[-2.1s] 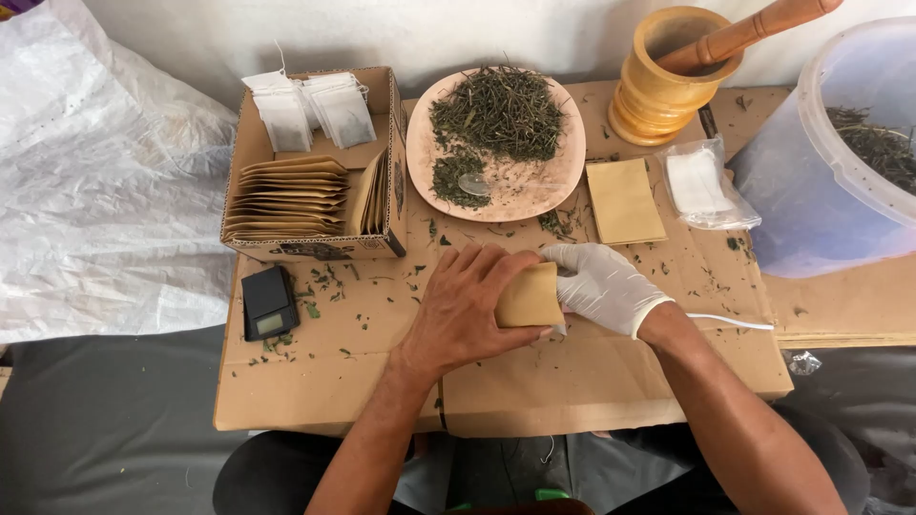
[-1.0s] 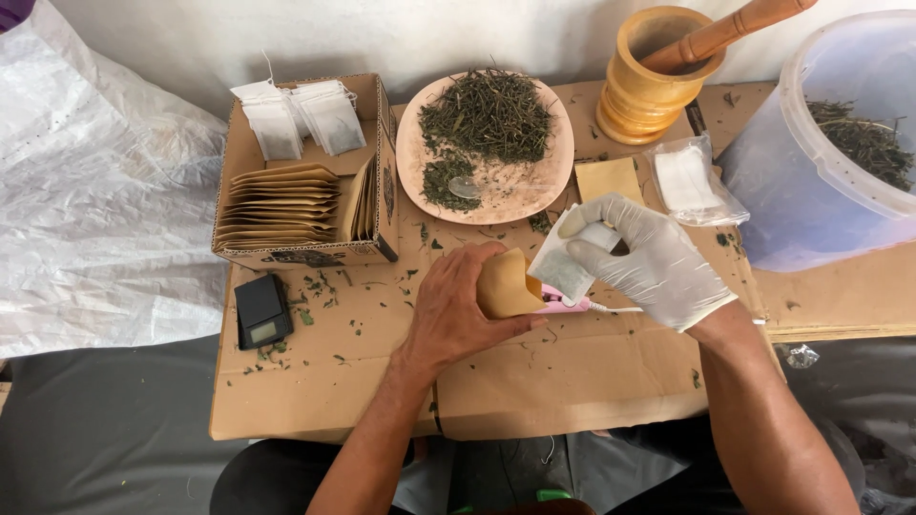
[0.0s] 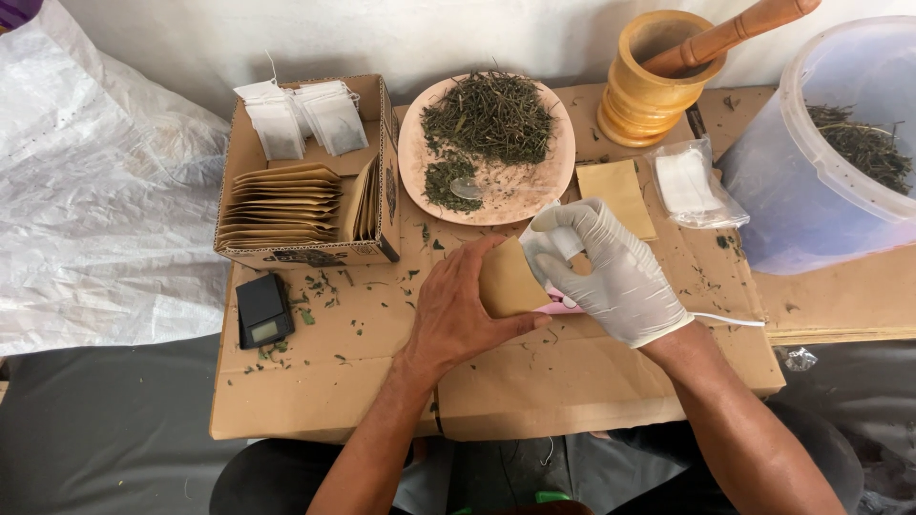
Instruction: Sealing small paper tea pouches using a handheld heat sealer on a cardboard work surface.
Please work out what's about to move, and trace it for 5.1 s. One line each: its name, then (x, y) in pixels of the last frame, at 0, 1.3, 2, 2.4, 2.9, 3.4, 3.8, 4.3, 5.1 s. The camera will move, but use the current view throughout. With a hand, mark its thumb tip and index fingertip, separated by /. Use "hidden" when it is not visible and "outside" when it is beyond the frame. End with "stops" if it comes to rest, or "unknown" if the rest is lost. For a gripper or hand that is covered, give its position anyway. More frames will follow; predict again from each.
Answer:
brown paper pouch: (510, 280) (502, 269) (493, 274) (489, 276) (486, 291) (518, 246) (503, 272) (517, 293) (522, 305)
white filled tea bag: (548, 250) (530, 249) (519, 256) (508, 267) hidden hidden hidden hidden hidden
left hand: (546, 326)/(501, 236) (540, 296)/(490, 232) (531, 292)/(481, 241) (526, 291)/(479, 246) (521, 296)/(483, 268) (458, 287)/(449, 228) (432, 265)/(460, 299) (452, 270)/(492, 288) (533, 320)/(549, 267)
right hand: (536, 258)/(539, 222) (529, 260)/(534, 255) (509, 279)/(498, 265) (485, 302)/(478, 276) (476, 319)/(480, 310) (554, 255)/(545, 235) (539, 286)/(520, 267) (527, 318)/(501, 294) (532, 337)/(501, 310)

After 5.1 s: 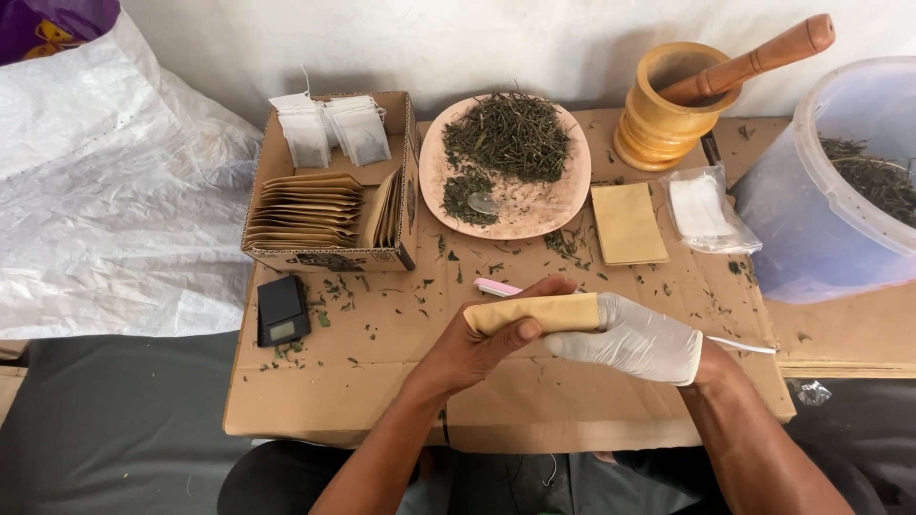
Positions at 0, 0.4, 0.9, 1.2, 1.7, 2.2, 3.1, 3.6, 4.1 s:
brown paper pouch: (532, 313) (537, 300) (517, 282) (506, 270) (531, 321) (521, 323) (508, 308) (475, 307) (481, 333)
left hand: (543, 327)/(560, 277) (521, 325)/(538, 299) (519, 301)/(538, 277) (511, 285)/(525, 272) (495, 293)/(509, 281) (520, 286)/(519, 299) (487, 272)/(494, 257) (467, 301)/(468, 292) (467, 305)/(472, 305)
right hand: (541, 345)/(512, 317) (560, 319)/(529, 298) (568, 303)/(552, 262) (564, 269)/(586, 220) (558, 312)/(590, 318) (523, 285)/(527, 276) (535, 269)/(533, 253) (536, 294)/(544, 252) (473, 332)/(482, 325)

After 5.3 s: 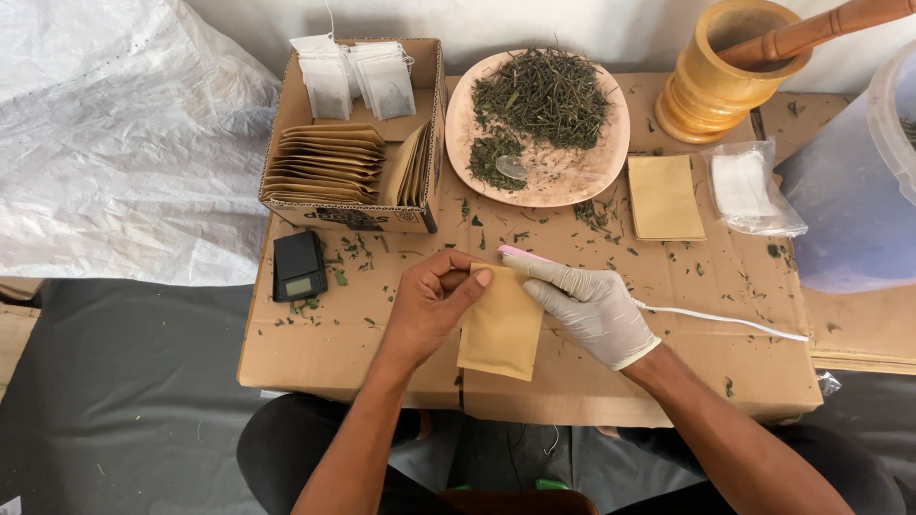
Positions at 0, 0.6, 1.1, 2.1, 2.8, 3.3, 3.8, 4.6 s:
brown paper pouch: (502, 322) (513, 334) (513, 334) (513, 343) (509, 326) (499, 326) (521, 292) (460, 246)
pink handheld heat sealer: (521, 257) (521, 257) (521, 257) (521, 257) (521, 257) (521, 257) (521, 257) (563, 253)
left hand: (488, 274)/(492, 268) (484, 293)/(493, 279) (483, 294)/(496, 285) (486, 301)/(503, 297) (485, 274)/(493, 272) (481, 267)/(487, 263) (502, 289)/(502, 258) (442, 243)/(440, 229)
right hand: (528, 287)/(523, 263) (534, 300)/(518, 287) (566, 296)/(543, 287) (539, 306)/(539, 296) (527, 287)/(521, 275) (511, 288)/(502, 267) (552, 259)/(548, 241) (559, 281)/(575, 242)

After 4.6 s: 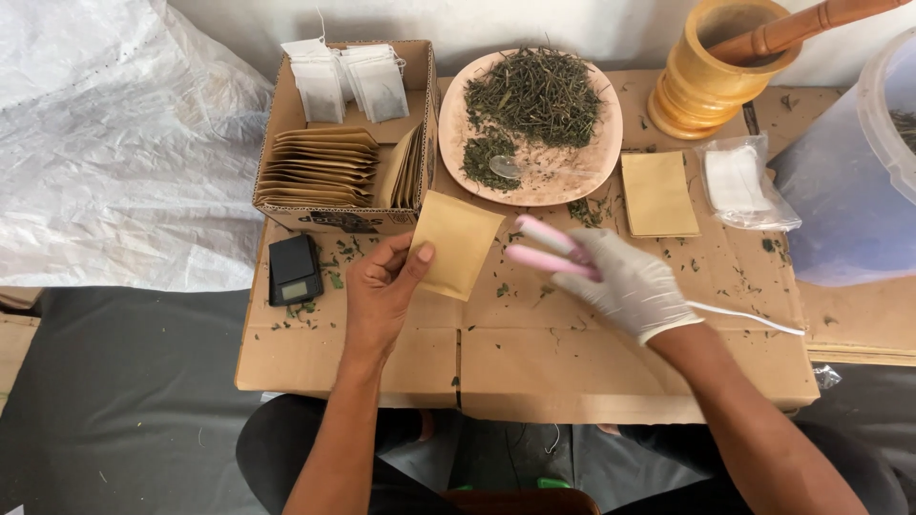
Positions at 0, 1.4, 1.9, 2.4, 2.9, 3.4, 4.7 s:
brown paper pouch: (455, 246) (515, 283) (509, 296) (505, 303) stops
pink handheld heat sealer: (555, 252) (564, 251) (544, 266) (534, 272) (533, 273) (538, 263) (538, 262)
left hand: (437, 244)/(435, 230) (501, 279)/(499, 261) (505, 287)/(495, 239) (503, 287)/(499, 249) (505, 284)/(499, 250) (511, 287)/(508, 260) (505, 285)/(510, 281)
right hand: (555, 280)/(571, 240) (555, 282)/(558, 241) (544, 294)/(545, 254) (539, 298)/(538, 258) (540, 299)/(538, 260) (544, 289)/(544, 250) (544, 286)/(545, 249)

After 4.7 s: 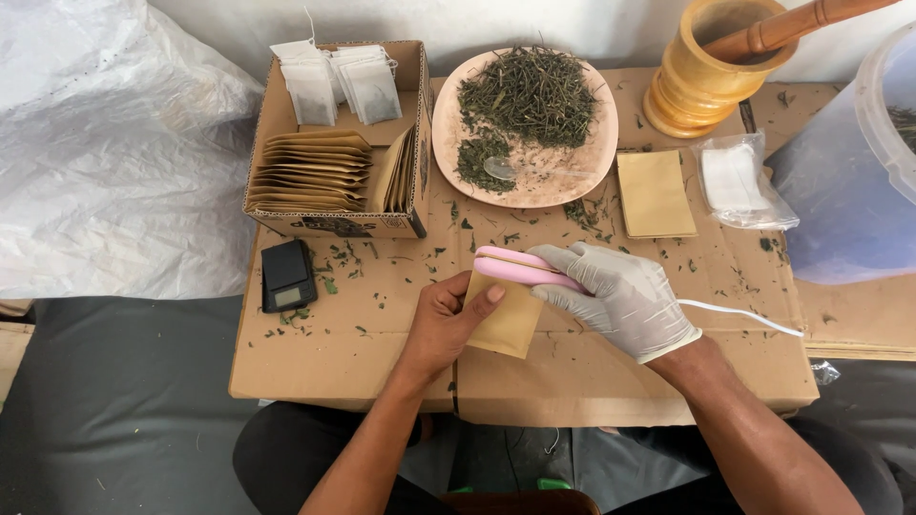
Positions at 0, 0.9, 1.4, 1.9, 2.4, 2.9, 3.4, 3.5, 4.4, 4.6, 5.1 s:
left hand: (500, 288)/(506, 283) (485, 275)/(508, 285) (496, 281)/(509, 285) (491, 279)/(506, 291) (487, 275)/(506, 289) (492, 279)/(507, 291) (510, 290)/(510, 287) (510, 289)/(510, 284) (502, 282)/(505, 288) (501, 280)/(506, 287) (482, 275)/(500, 284)

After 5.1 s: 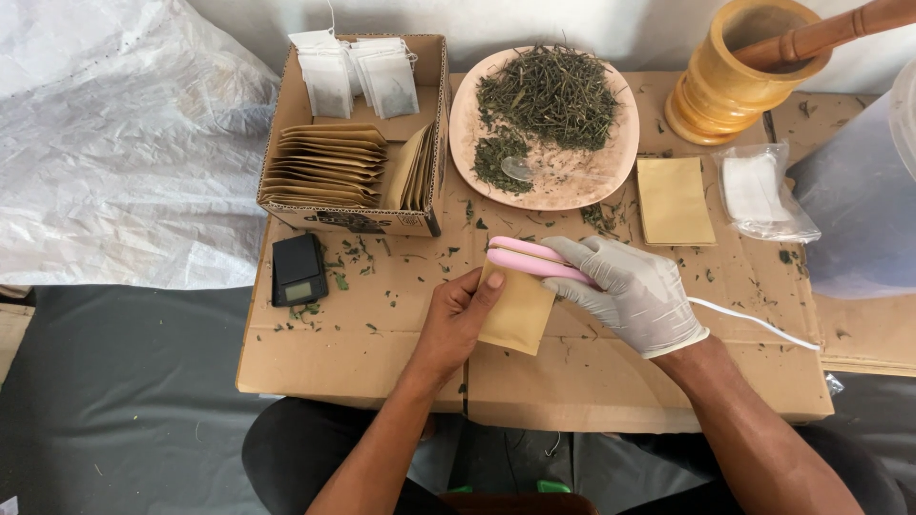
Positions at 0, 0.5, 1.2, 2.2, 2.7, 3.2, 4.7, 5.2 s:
brown paper pouch: (517, 306) (515, 306) (513, 304) (517, 294) (523, 285) (518, 279) (510, 281) (508, 282)
pink handheld heat sealer: (541, 262) (541, 263) (538, 260) (546, 269) (559, 260) (557, 250) (551, 242) (548, 244)
left hand: (498, 277)/(515, 286) (497, 273)/(519, 289) (492, 270)/(514, 292) (495, 274)/(508, 297) (499, 263)/(508, 280) (500, 262)/(508, 269) (498, 253)/(513, 253) (485, 252)/(502, 254)
right hand: (552, 280)/(552, 246) (551, 281)/(553, 247) (549, 282)/(549, 244) (551, 279)/(541, 258) (570, 266)/(550, 254) (570, 259)/(552, 245) (557, 265)/(566, 224) (556, 263)/(560, 226)

